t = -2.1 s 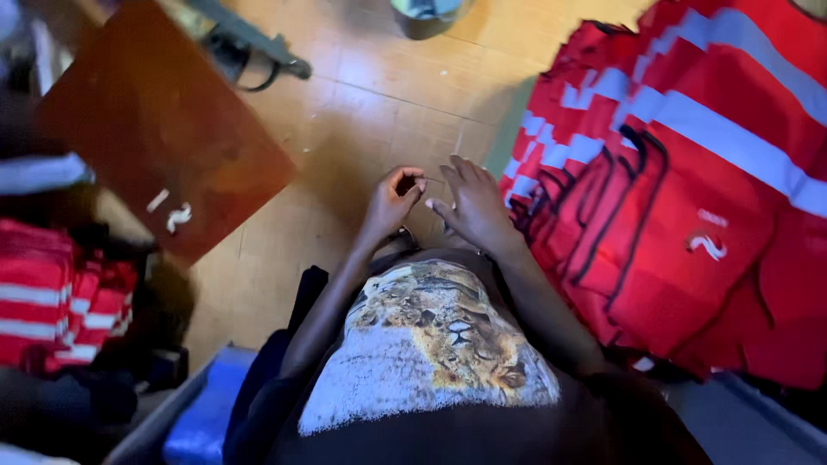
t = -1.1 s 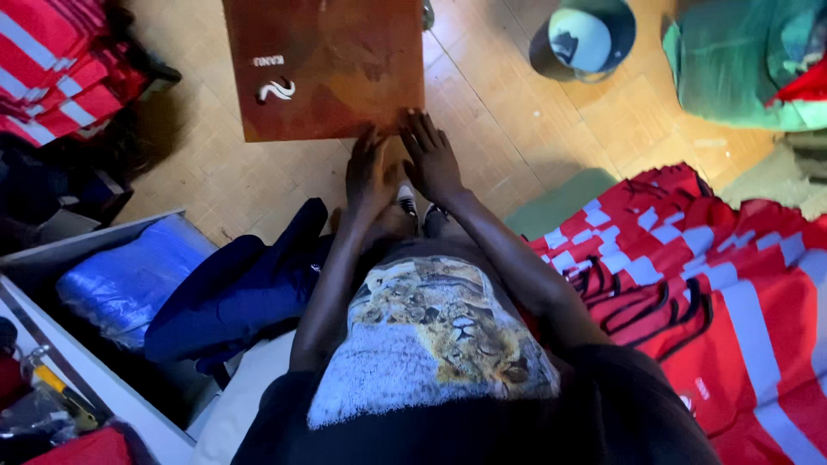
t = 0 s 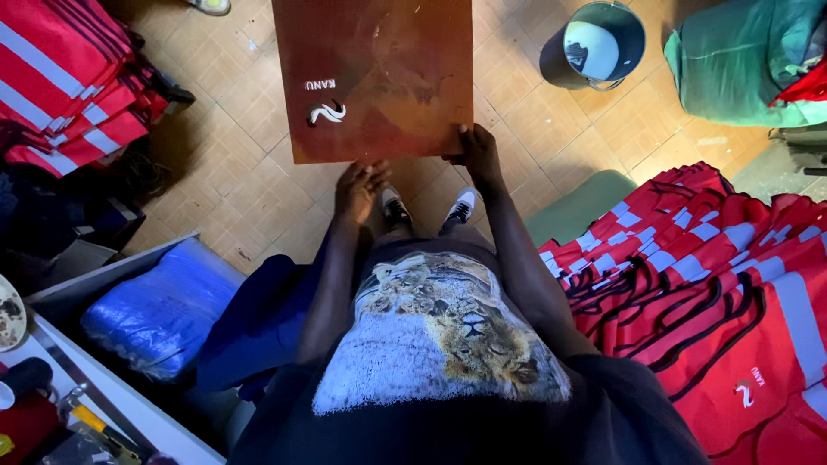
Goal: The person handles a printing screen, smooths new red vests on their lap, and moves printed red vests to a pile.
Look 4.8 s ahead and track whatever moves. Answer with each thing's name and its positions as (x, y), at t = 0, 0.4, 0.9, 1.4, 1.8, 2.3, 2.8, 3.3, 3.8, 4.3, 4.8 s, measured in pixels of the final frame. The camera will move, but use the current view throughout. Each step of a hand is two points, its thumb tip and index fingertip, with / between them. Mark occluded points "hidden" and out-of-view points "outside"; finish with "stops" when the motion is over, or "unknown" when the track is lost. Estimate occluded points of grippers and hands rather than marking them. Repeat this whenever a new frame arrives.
brown printing board with KANU logo: (375, 67) (372, 66) (371, 78) (379, 30) stops
red safety vest with grey stripes: hidden hidden hidden hidden hidden (539, 85) (407, 92) (395, 118) (392, 111) (393, 107) (396, 113)
left hand: (373, 168)/(371, 160) (357, 153)/(361, 170) (387, 155)/(367, 125) (394, 166)/(385, 169) (450, 164)/(454, 160) (450, 169)/(458, 157) (355, 150)/(315, 131) (326, 151)/(314, 170) (323, 125)/(320, 111) (315, 145)/(322, 140) (346, 161)/(336, 157)
right hand: (459, 123)/(454, 134) (463, 135)/(479, 105) (417, 162)/(420, 121) (434, 168)/(434, 168) (472, 165)/(480, 174) (511, 148)/(511, 147) (458, 155)/(463, 145) (373, 160)/(369, 170) (376, 136)/(361, 152) (377, 137)/(389, 148) (487, 140)/(490, 150)

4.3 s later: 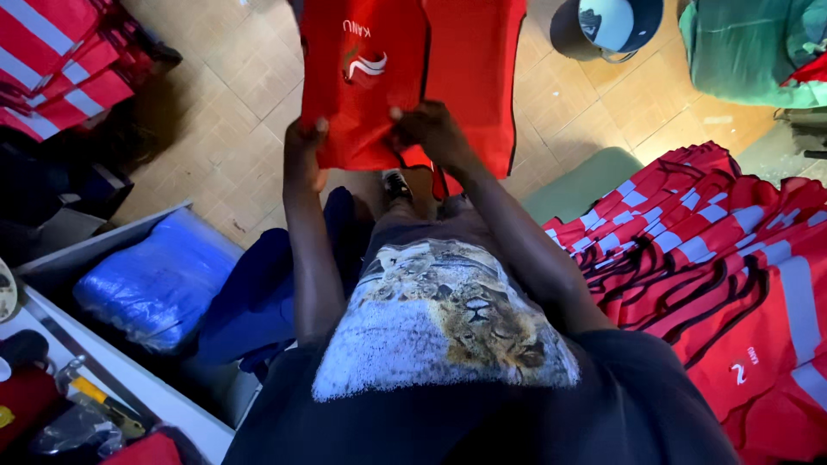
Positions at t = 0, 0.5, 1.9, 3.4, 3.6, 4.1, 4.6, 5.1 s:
red safety vest with grey stripes: (411, 78) (408, 84) (404, 107) (600, 156) (641, 186) (747, 319) (732, 400) (783, 357)
left hand: (328, 118)/(334, 112) (355, 135)/(344, 130) (360, 187)/(353, 186) (480, 160)/(478, 143) (534, 155)/(533, 139) (713, 197)/(705, 181) (772, 258)/(767, 253) outside
right hand: (392, 110)/(404, 122) (502, 115)/(504, 126) (483, 179)/(481, 181) (705, 180)/(696, 189) (723, 229)/(722, 239) (746, 433)/(764, 441) unknown

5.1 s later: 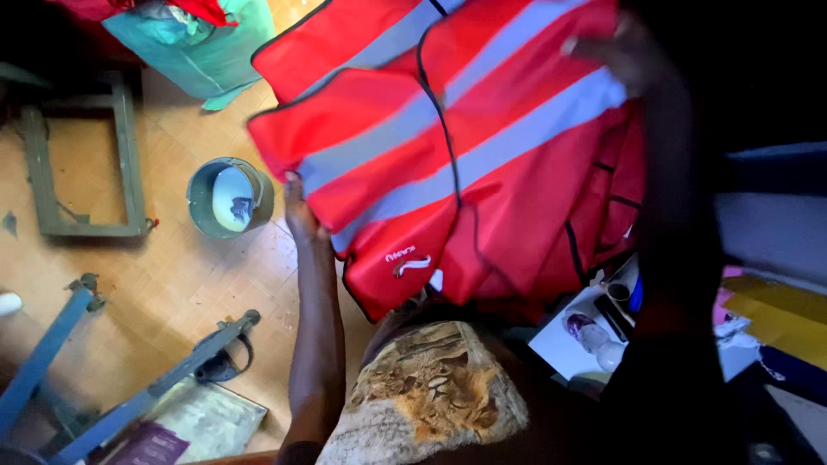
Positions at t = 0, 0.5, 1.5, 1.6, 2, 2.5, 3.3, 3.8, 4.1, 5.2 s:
red safety vest with grey stripes: (452, 149) (407, 134) (457, 143) (456, 130) (455, 127) (458, 135) (455, 119) (459, 139) (441, 152) (336, 279)
left hand: (288, 166)/(299, 160) (335, 201)/(334, 196) (362, 197)/(357, 186) (358, 198)/(351, 188) (363, 209)/(357, 206) (370, 218)/(364, 216) (393, 214)/(344, 185) (419, 223)/(392, 183) (383, 291)/(371, 269) outside
right hand: (543, 68)/(567, 57) (544, 119)/(542, 124) (463, 66)/(478, 31) (480, 37)/(502, 20) (487, 28)/(508, 23) (470, 71)/(504, 41) (451, 108)/(486, 60) (461, 110)/(492, 69) (410, 176)/(411, 133) (317, 449)/(308, 439)

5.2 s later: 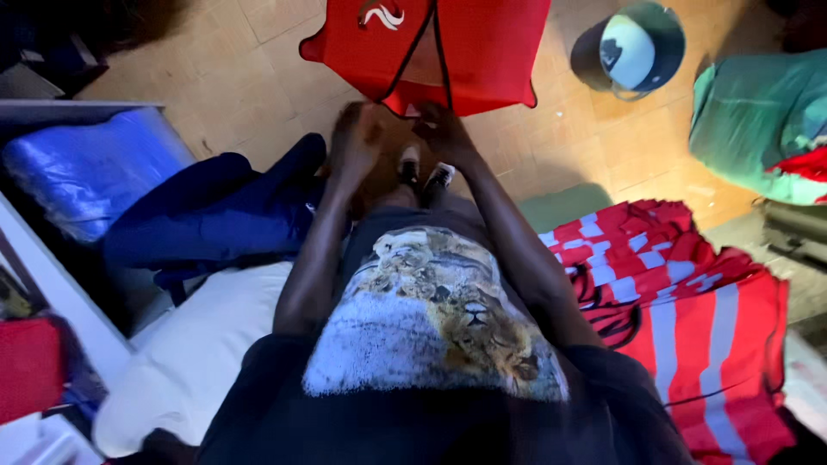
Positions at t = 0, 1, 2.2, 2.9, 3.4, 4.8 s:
red safety vest with grey stripes: (433, 52) outside outside outside outside (530, 40)
left hand: (381, 121)/(375, 116) outside/(306, 4) (338, 40)/(331, 51) (333, 71)/(329, 71) (332, 111)/(329, 99) (333, 121)/(331, 101)
right hand: (411, 124)/(417, 108) (379, 27)/(386, 58) (508, 65)/(509, 84) (495, 123)/(492, 119) (479, 146)/(479, 143) (530, 137)/(537, 127)

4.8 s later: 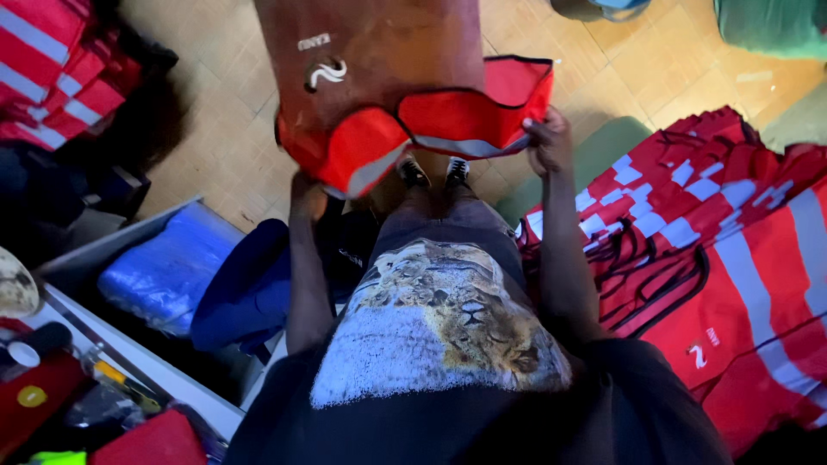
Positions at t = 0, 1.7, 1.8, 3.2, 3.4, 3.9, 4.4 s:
red safety vest with grey stripes: (420, 129) (765, 410) (742, 372) (768, 361) (777, 359) (774, 362) (770, 337)
left hand: (332, 172)/(325, 155) (812, 220)/(790, 234) (718, 234)/(701, 224) (747, 245)/(756, 230) (733, 233)/(737, 218) (717, 234)/(723, 207) (659, 211)/(665, 201)

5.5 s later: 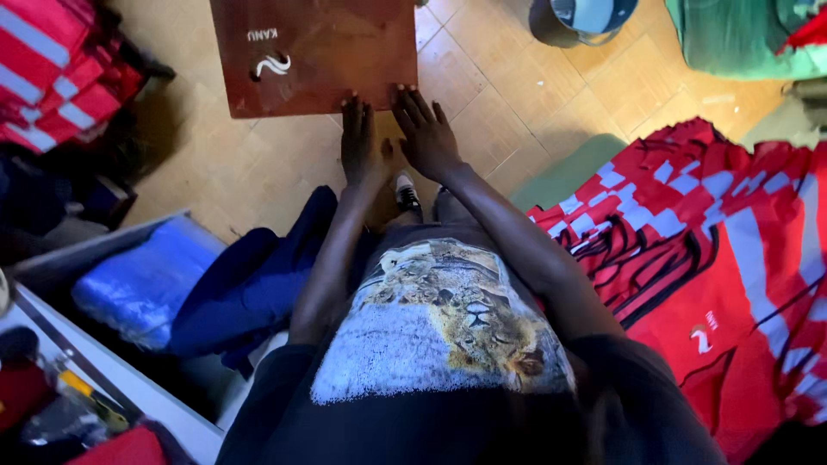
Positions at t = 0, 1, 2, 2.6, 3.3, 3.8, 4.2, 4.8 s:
brown printing board with KANU logo: (317, 49) (277, 35) (319, 38) (321, 45) (335, 44) (336, 45) (339, 43) (334, 32)
left hand: (393, 139)/(369, 104) (356, 135)/(348, 111) (228, 85)/(239, 89) (294, 89)/(252, 59) (283, 110)/(262, 98) (239, 77)/(260, 67) (248, 81)/(256, 99) (358, 119)/(346, 73)
right hand: (399, 140)/(393, 103) (372, 127)/(364, 98) (405, 75)/(404, 91) (346, 98)/(361, 56) (412, 106)/(437, 72) (431, 31)/(420, 48) (435, 52)/(449, 71) (355, 100)/(365, 59)

